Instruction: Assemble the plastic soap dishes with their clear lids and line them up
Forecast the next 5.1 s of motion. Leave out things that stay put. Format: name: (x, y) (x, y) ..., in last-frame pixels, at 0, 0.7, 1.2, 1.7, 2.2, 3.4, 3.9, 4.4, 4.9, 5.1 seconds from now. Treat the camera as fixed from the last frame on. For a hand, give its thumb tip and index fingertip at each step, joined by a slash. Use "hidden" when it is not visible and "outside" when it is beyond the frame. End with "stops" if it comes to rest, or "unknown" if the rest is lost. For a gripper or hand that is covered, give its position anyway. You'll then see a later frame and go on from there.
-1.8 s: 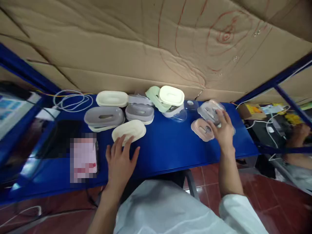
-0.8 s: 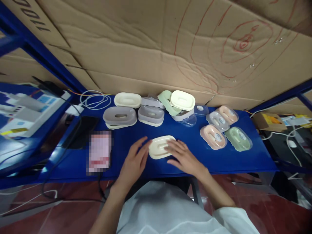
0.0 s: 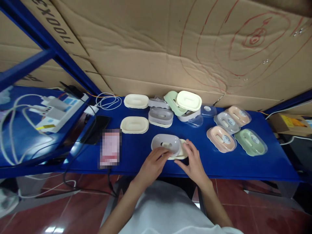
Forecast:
grey slotted soap dish tray: (165, 144) (173, 149) (163, 148) (160, 146) (162, 147) (180, 151) (274, 151) (270, 150) stops
clear plastic lid: (161, 115) (161, 115) (153, 115) (156, 119) (159, 145) (179, 149) (274, 150) (271, 148) stops
cream soap dish base: (135, 125) (135, 125) (135, 125) (135, 125) (135, 125) (132, 135) (162, 155) (160, 155) (164, 158) (166, 161)
grey slotted soap dish tray: (161, 118) (161, 118) (161, 118) (161, 118) (161, 118) (161, 118) (161, 118) (161, 118) (174, 135) (172, 149)
left hand: (167, 158)/(174, 155) (167, 159)/(171, 157) (156, 160)/(161, 155) (154, 158)/(159, 154) (156, 157)/(150, 143) (154, 155)/(150, 143) (169, 168)/(179, 164) (157, 164)/(159, 155) (160, 167)/(163, 154) (163, 164)/(167, 152)
right hand: (176, 159)/(181, 142) (181, 161)/(176, 154) (164, 120)/(161, 109) (166, 121)/(164, 114) (171, 159)/(164, 153) (182, 162)/(180, 149) (267, 151)/(276, 149) (188, 143)/(183, 134) (187, 146)/(182, 139) (185, 164)/(177, 157)

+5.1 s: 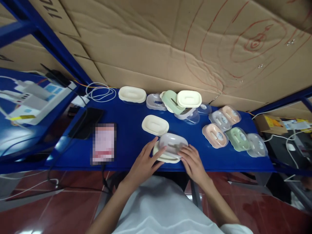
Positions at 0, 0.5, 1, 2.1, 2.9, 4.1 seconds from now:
grey slotted soap dish tray: (173, 144) (161, 150) (156, 149) (157, 150) (159, 154) (234, 115)
clear plastic lid: (156, 101) (156, 101) (153, 104) (159, 148) (159, 152) (234, 114)
cream soap dish base: (155, 125) (155, 125) (155, 125) (155, 125) (155, 125) (166, 132)
left hand: (161, 160)/(166, 148) (155, 160)/(159, 154) (153, 159)/(157, 152) (153, 160)/(151, 142) (150, 161)/(152, 145) (159, 146)/(162, 138)
right hand: (182, 159)/(175, 153) (167, 128)/(157, 120) (156, 119)/(151, 105) (160, 164)/(153, 152) (159, 167)/(151, 155) (183, 127)/(181, 115)

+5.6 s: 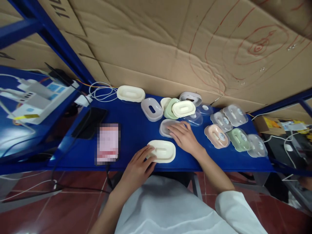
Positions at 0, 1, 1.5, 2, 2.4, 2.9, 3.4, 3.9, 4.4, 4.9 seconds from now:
grey slotted soap dish tray: (152, 109) (154, 148) (160, 151) (169, 150) (168, 150) (154, 146) (148, 123) (143, 123) stops
clear plastic lid: (195, 118) (195, 118) (192, 118) (189, 120) (168, 148) (155, 145) (149, 122) (143, 121) stops
cream soap dish base: (184, 109) (184, 109) (184, 109) (184, 109) (184, 109) (184, 109) (192, 111) (183, 118) (178, 140) (186, 143)
grey slotted soap dish tray: (169, 127) (172, 129) (172, 129) (172, 129) (172, 129) (172, 129) (172, 129) (166, 145) (159, 142) (165, 144)
left hand: (154, 161)/(157, 159) (149, 161)/(155, 153) (154, 164)/(161, 159) (162, 161)/(169, 152) (162, 160)/(169, 147) (150, 156)/(154, 144) (161, 143)/(169, 132) (167, 158)/(173, 155) (162, 154)/(167, 149) (166, 159)/(174, 155)
right hand: (169, 134)/(164, 128) (166, 159)/(157, 156) (194, 126)/(188, 118) (191, 125)/(190, 115) (171, 162)/(167, 151) (173, 152)/(171, 139) (192, 127)/(188, 118) (181, 120)/(179, 116) (176, 146)/(168, 138) (184, 155)/(183, 141)

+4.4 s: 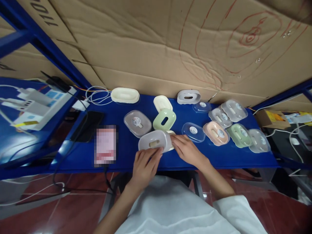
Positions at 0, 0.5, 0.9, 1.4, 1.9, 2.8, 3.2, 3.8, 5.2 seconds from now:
cream soap dish base: (171, 139) (179, 142) (173, 158) (168, 158) (169, 165) hidden hidden hidden hidden
grey slotted soap dish tray: (155, 142) (162, 144) (160, 148) (158, 147) (163, 150) (160, 149) (165, 150) (166, 151) (187, 124)
clear plastic lid: (194, 132) (194, 132) (194, 132) (194, 132) (194, 132) (193, 128) (179, 140) (164, 150) (188, 123)
green slotted soap dish tray: (164, 120) (164, 120) (164, 120) (169, 128) (161, 124) (161, 124) (161, 124) (161, 124) (155, 132)
left hand: (158, 154)/(162, 149) (162, 159)/(171, 154) (159, 163)/(170, 158) (157, 162)/(168, 159) (159, 165)/(171, 163) (157, 161)/(160, 154) (160, 160)/(159, 143) (159, 162)/(157, 142) (152, 147)/(157, 141)
right hand: (173, 145)/(164, 137) (181, 154)/(179, 140) (180, 151)/(177, 140) (175, 141)/(169, 133) (177, 131)/(169, 120) (185, 143)/(187, 130) (184, 152)/(182, 139) (172, 163)/(163, 157) (195, 126)/(196, 115)

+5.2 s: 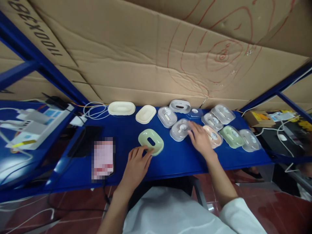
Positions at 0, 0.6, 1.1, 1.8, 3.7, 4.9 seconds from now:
green slotted soap dish tray: (151, 141) (149, 152) (143, 160) (139, 148) (160, 157) (159, 157)
cream soap dish base: (146, 114) (146, 114) (146, 114) (169, 159) hidden hidden
clear plastic lid: (195, 112) (195, 112) (195, 112) (195, 112) (189, 112) (158, 155)
grey slotted soap dish tray: (180, 106) (173, 125) (158, 132) (151, 131) stops
left hand: (150, 156)/(154, 149) (152, 163)/(159, 156) (148, 169)/(153, 162) (144, 158)/(146, 149) (155, 167)/(159, 160) (153, 167)/(148, 149)
right hand: (188, 131)/(188, 121) (177, 132)/(174, 130) (151, 139)/(148, 131) (178, 174)/(173, 172) (188, 117)/(186, 108) (170, 154)/(166, 141)

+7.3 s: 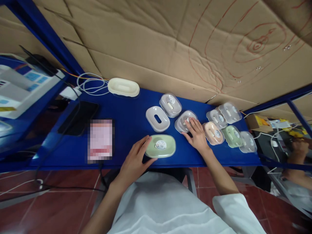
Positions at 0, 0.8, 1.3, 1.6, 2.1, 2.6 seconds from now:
grey slotted soap dish tray: (186, 123) (186, 119) (185, 117) (194, 108) stops
clear plastic lid: (186, 122) (186, 118) (186, 116) (195, 106) stops
green slotted soap dish tray: (160, 147) (161, 147) (161, 147) (169, 146) (194, 125) (194, 125)
clear plastic lid: (160, 145) (161, 145) (161, 145) (170, 144) (195, 123) (195, 123)
grey slotted soap dish tray: (157, 118) (157, 118) (157, 118) (157, 118) (161, 130) (169, 134)
left hand: (155, 156)/(151, 137) (155, 156)/(152, 136) (155, 156)/(152, 136) (163, 155)/(161, 136) (150, 140)/(164, 131) (127, 96)/(131, 93)
right hand: (184, 132)/(184, 120) (184, 128)/(184, 116) (183, 126)/(182, 114) (173, 152)/(170, 133) (168, 146)/(166, 132) (173, 148)/(168, 139)

